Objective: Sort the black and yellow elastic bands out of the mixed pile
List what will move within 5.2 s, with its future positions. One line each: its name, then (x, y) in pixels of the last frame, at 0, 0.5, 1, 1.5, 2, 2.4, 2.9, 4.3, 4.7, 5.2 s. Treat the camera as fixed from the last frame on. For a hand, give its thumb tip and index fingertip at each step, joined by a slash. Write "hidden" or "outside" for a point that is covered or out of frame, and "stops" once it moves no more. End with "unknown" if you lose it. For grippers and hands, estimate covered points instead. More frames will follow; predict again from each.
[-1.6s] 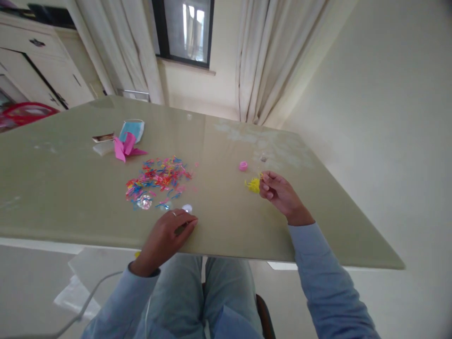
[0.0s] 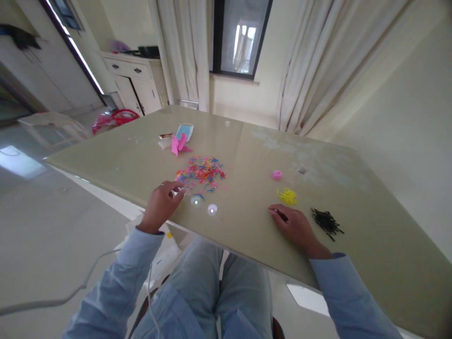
yellow elastic band: hidden hidden (180, 183) (184, 187) (245, 192) (286, 191) hidden hidden hidden hidden
left hand: (185, 190)/(186, 187) (183, 189)/(185, 189) (182, 185)/(183, 187) (181, 188)/(183, 195) (243, 192)/(243, 197) (286, 189)/(286, 192) (279, 191)/(280, 192) (234, 213)/(240, 211) stops
right hand: (272, 212)/(268, 211) (273, 212)/(269, 211) (273, 212)/(269, 211) (273, 212)/(269, 211) (272, 212)/(267, 210) (271, 213)/(266, 214) (271, 214)/(266, 214) (211, 161)/(211, 162) (212, 158)/(211, 162) (216, 161)/(216, 163)

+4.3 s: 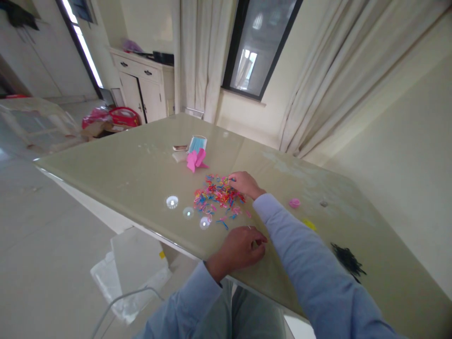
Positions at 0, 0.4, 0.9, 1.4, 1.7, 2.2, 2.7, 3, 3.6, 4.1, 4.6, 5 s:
yellow elastic band: hidden (228, 178) (232, 181) (234, 183) (234, 184) (234, 184) (235, 183) (241, 187) (306, 220) (322, 223) (313, 226) hidden
left hand: (262, 247)/(267, 244) (262, 245)/(266, 244) (262, 245)/(266, 244) (261, 243)/(266, 242) (261, 243)/(266, 242) (262, 242)/(266, 243) (261, 242)/(265, 242) (259, 241)/(265, 242) (259, 236)/(261, 238) (261, 237)/(259, 237) (262, 237)/(259, 236) (259, 232)/(256, 231)
right hand: (230, 181)/(228, 182) (230, 178)/(228, 181) (234, 182)/(232, 183) (237, 185)/(235, 185) (237, 186)/(234, 185) (237, 187)/(234, 188) (237, 185)/(235, 186) (244, 190)/(242, 191) (311, 225)/(312, 229) (325, 227)/(323, 229) (318, 227)/(313, 226) (290, 243)/(283, 241)

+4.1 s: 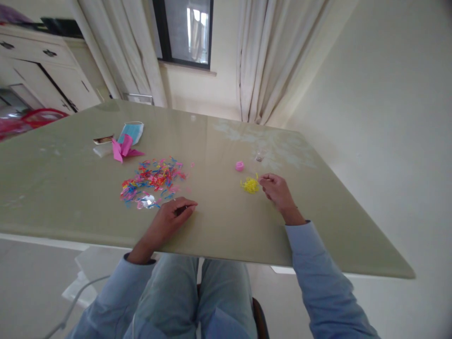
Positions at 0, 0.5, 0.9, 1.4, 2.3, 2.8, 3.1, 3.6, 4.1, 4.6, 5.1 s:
yellow elastic band: hidden hidden hidden hidden hidden hidden hidden hidden hidden (164, 182) (190, 195)
left hand: (194, 207)/(197, 207) (194, 207)/(197, 207) (189, 203)/(192, 203) (144, 186)/(147, 183) (156, 183)/(160, 185) (160, 182)/(162, 184) (155, 181)/(158, 182) (162, 184)/(164, 183) (159, 181)/(160, 185) (160, 186)/(163, 187) (187, 200)/(188, 202)
right hand: (259, 180)/(259, 182) (257, 182)/(255, 183) (232, 204)/(229, 204) stops

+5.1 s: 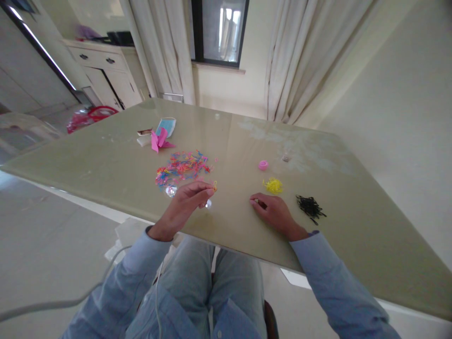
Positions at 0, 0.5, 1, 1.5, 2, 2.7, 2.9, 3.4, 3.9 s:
yellow elastic band: (215, 186) (248, 186) (272, 181) hidden hidden hidden hidden hidden hidden
left hand: (213, 190)/(213, 192) (247, 188)/(245, 191) (270, 181)/(270, 186) (253, 186)/(255, 189) (216, 199)/(220, 201) stops
right hand: (253, 202)/(250, 201) (252, 203)/(249, 202) (251, 208)/(251, 213) (254, 206)/(249, 206) (255, 197)/(253, 198) (196, 161)/(194, 159) (194, 159)/(193, 160) (194, 159)/(194, 160) (192, 157)/(197, 165)

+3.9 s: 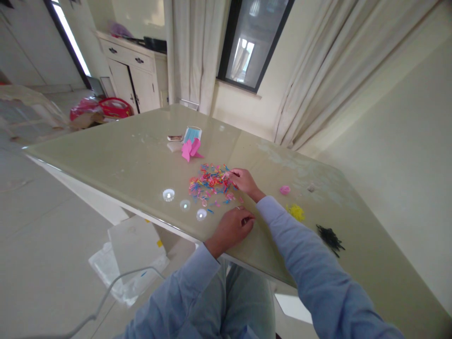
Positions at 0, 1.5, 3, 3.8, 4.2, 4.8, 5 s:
yellow elastic band: (227, 174) (309, 212) hidden hidden hidden hidden hidden
left hand: (251, 220)/(254, 223) (253, 219)/(252, 220) (224, 180)/(222, 181) (224, 178)/(217, 181) (217, 179)/(216, 181) (219, 173)/(217, 176) (221, 174)/(220, 177)
right hand: (227, 173)/(228, 180) (316, 213)/(311, 217) (277, 229)/(270, 228) stops

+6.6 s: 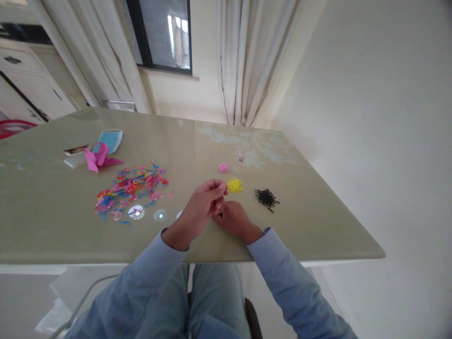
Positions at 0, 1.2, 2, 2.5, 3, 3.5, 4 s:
left hand: (229, 185)/(224, 191) (191, 206)/(192, 208) (181, 218)/(184, 220) (180, 218)/(184, 219) stops
right hand: (212, 212)/(216, 217) (211, 211)/(208, 212) (228, 192)/(228, 195) (237, 186)/(237, 189) (232, 186)/(232, 188) (165, 180)/(164, 180) (152, 174)/(152, 179)

